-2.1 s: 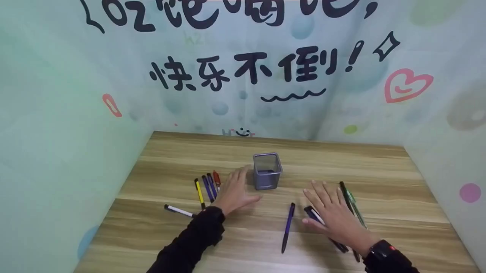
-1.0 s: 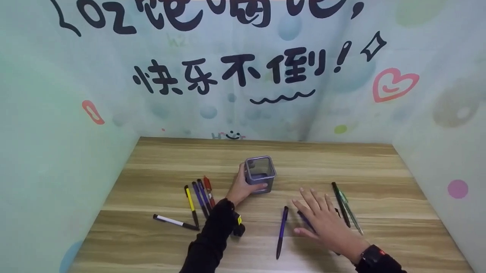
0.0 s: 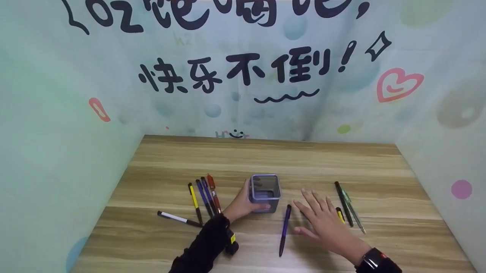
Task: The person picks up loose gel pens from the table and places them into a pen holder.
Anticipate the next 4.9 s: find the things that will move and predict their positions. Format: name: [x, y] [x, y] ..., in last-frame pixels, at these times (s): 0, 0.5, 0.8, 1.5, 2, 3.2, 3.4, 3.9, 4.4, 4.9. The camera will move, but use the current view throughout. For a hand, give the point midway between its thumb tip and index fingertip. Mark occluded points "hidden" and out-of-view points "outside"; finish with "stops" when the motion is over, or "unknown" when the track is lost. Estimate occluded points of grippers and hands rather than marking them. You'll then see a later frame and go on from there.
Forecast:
purple mesh pen holder: [264, 193] [269, 209] stops
purple pen with black grip: [285, 230] [285, 230] [285, 230] [286, 234] [294, 228] [293, 203] [281, 210] [278, 216] stops
white pen with black grip: [321, 232] [321, 232] [321, 232] [321, 232] [321, 232] [321, 232] [321, 232] [321, 232] [321, 232] [311, 216]
left hand: [262, 185] [266, 201] stops
right hand: [294, 209] [294, 208] [295, 206] [284, 213] [294, 214] [294, 195] [293, 196] [297, 198] [307, 214] [317, 216]

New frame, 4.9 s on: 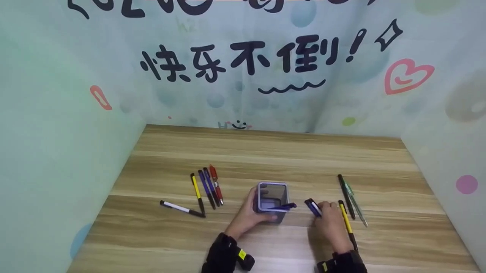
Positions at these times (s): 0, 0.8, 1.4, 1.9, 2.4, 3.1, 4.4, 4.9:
white pen with black grip: [317, 209] [320, 207] [321, 186] [285, 200] [281, 198] [275, 192] stops
yellow pen with black grip: [349, 227] [349, 227] [349, 227] [349, 227] [349, 227] hidden [341, 216] [327, 201]
right hand: [319, 208] [320, 202] [319, 178] [290, 183] [288, 183] [320, 197] [342, 215] [324, 195]

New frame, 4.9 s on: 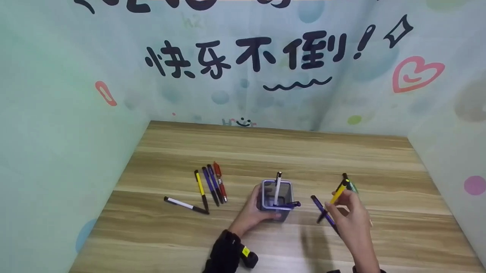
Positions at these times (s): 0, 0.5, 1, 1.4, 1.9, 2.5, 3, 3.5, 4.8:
yellow pen with black grip: [333, 200] [305, 196] [291, 203] stops
black pen: [345, 177] [345, 177] [345, 177] [345, 177] [345, 177] [350, 191] [347, 193] [345, 192] [326, 171]
right hand: [329, 193] [301, 189] [296, 189] [297, 190] [320, 189] [342, 201] [343, 202] [352, 201] [309, 173]

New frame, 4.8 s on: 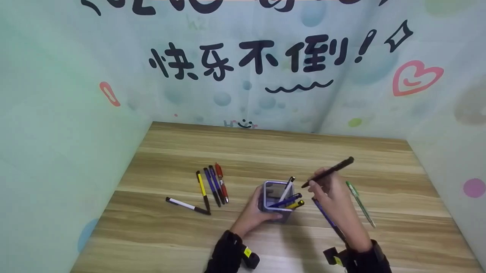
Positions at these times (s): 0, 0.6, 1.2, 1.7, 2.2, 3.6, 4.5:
black pen: [328, 172] [278, 186] [271, 200] [270, 204] stops
translucent green pen: [361, 204] [361, 204] [361, 204] [361, 204] [361, 204] [351, 204] [322, 175]
right hand: [311, 174] [279, 180] [271, 184] [303, 176] [338, 191] [357, 211] [311, 174]

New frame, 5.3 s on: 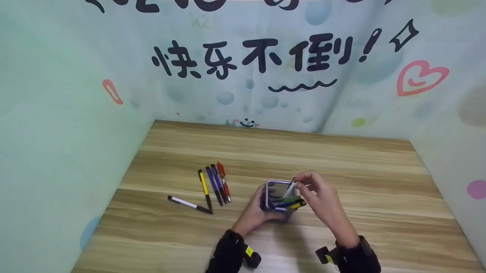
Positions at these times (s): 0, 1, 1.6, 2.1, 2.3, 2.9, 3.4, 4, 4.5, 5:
purple pen with black grip: hidden [324, 209] [326, 207] [323, 186] [318, 179] [289, 187] [282, 193] [273, 197] stops
right hand: [295, 178] [325, 202] [330, 206] [321, 179] [315, 176] [290, 181] [283, 181] [293, 178] [297, 192] [286, 198]

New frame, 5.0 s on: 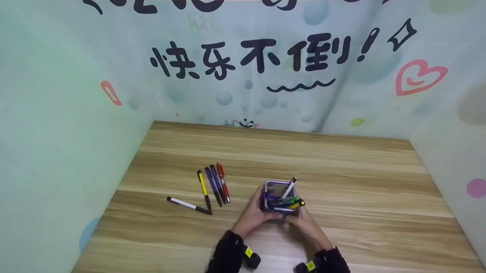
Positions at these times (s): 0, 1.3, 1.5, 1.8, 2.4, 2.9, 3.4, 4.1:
red gel pen: [223, 182] [223, 182] [223, 170] [221, 170] [235, 184] [250, 172] [278, 194] [276, 188]
left hand: [275, 193] [234, 177] [229, 173] [224, 170] [235, 175] [250, 165] [286, 193] [281, 181]

